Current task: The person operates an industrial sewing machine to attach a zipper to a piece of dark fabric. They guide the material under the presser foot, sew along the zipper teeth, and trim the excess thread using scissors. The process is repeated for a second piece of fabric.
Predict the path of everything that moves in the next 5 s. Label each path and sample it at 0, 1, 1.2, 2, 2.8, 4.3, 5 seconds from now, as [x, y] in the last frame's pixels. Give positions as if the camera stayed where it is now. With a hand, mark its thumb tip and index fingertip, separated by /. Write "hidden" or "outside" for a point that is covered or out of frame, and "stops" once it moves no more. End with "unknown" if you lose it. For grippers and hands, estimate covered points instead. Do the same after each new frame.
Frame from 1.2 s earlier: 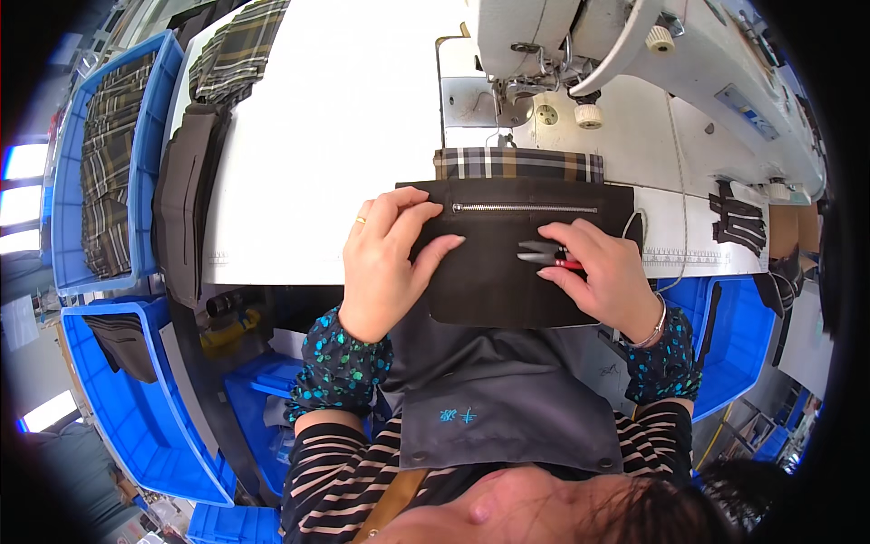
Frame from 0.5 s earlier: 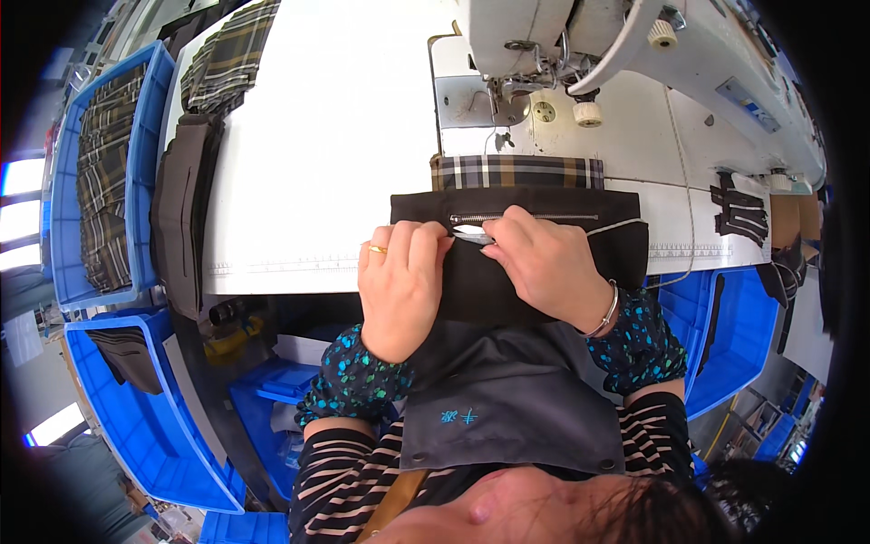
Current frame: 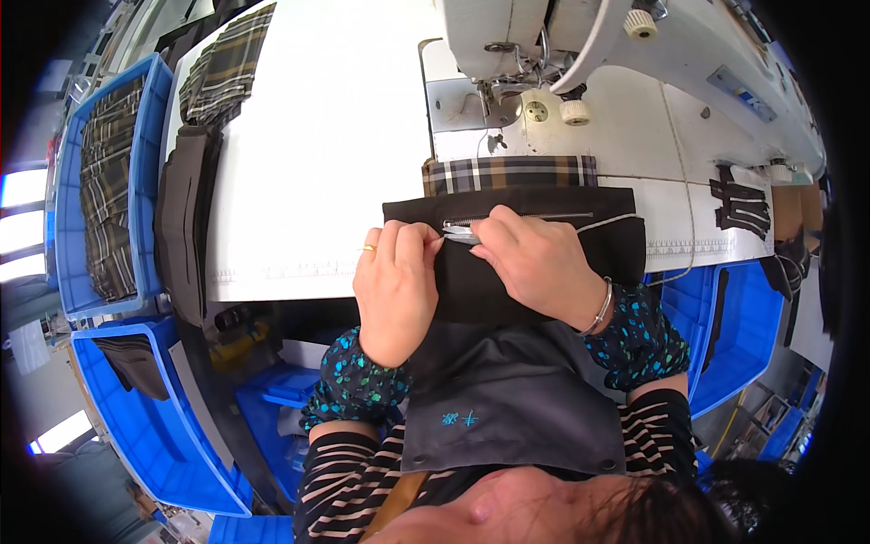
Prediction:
red-handled thread snips: [476, 235] [472, 235] [471, 234] [472, 236] [485, 238] [495, 231] [494, 230]
left hand: [429, 241]/[428, 239] [425, 226]/[424, 228] [424, 226]/[423, 228] [416, 221]/[415, 225] [427, 212]/[429, 201] [431, 236]/[428, 226] [437, 237]/[428, 228]
right hand: [476, 250]/[491, 239] [472, 249]/[477, 231] [472, 243]/[476, 228] [473, 247]/[479, 233] [490, 252]/[492, 229] [498, 243]/[505, 221] [497, 243]/[504, 220]

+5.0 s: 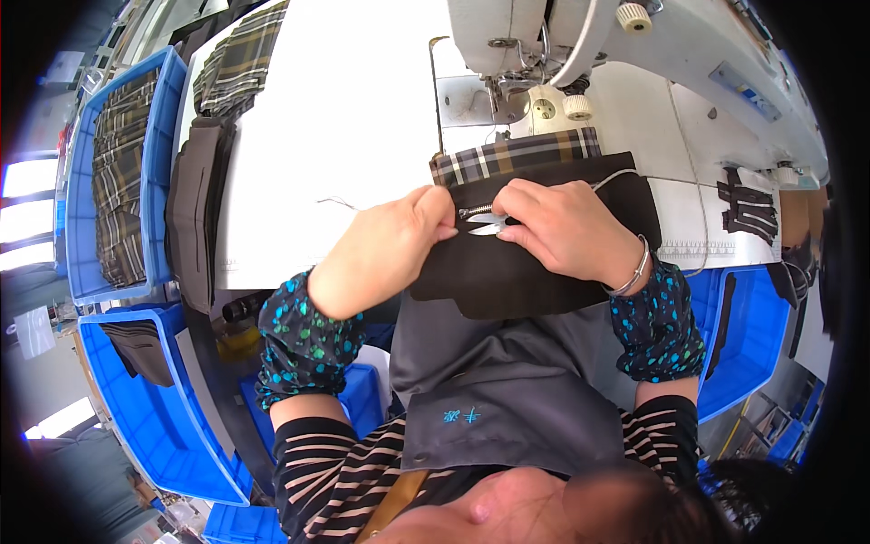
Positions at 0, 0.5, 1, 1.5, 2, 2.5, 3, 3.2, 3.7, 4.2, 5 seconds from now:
dark zippered fabric panel with plaid lining: [525, 228] [526, 229] [529, 228] [527, 227] [526, 227] [525, 228] [525, 227] [523, 227] [530, 226] [511, 327] [727, 324]
red-handled thread snips: [500, 224] [499, 225] [500, 226] [499, 224] [498, 225] [488, 225] [481, 226] [501, 216] [686, 156] [683, 171] [683, 171]
left hand: [444, 230]/[435, 221] [428, 195]/[441, 178] [427, 214]/[438, 204] [431, 200]/[445, 181] [431, 232]/[432, 222] [439, 241]/[435, 237] [444, 241]/[440, 238] [445, 259]/[433, 260] [451, 230]/[426, 193] [444, 354]/[455, 336] [399, 333]/[389, 310]
right hand: [503, 237]/[510, 215] [501, 237]/[511, 213] [501, 237]/[510, 215] [501, 235]/[512, 213] [499, 236]/[512, 214] [494, 237]/[503, 223] [497, 232]/[494, 221] [506, 225]/[510, 210] [683, 168]/[691, 143] [602, 329]/[602, 320] [751, 294]/[754, 291]

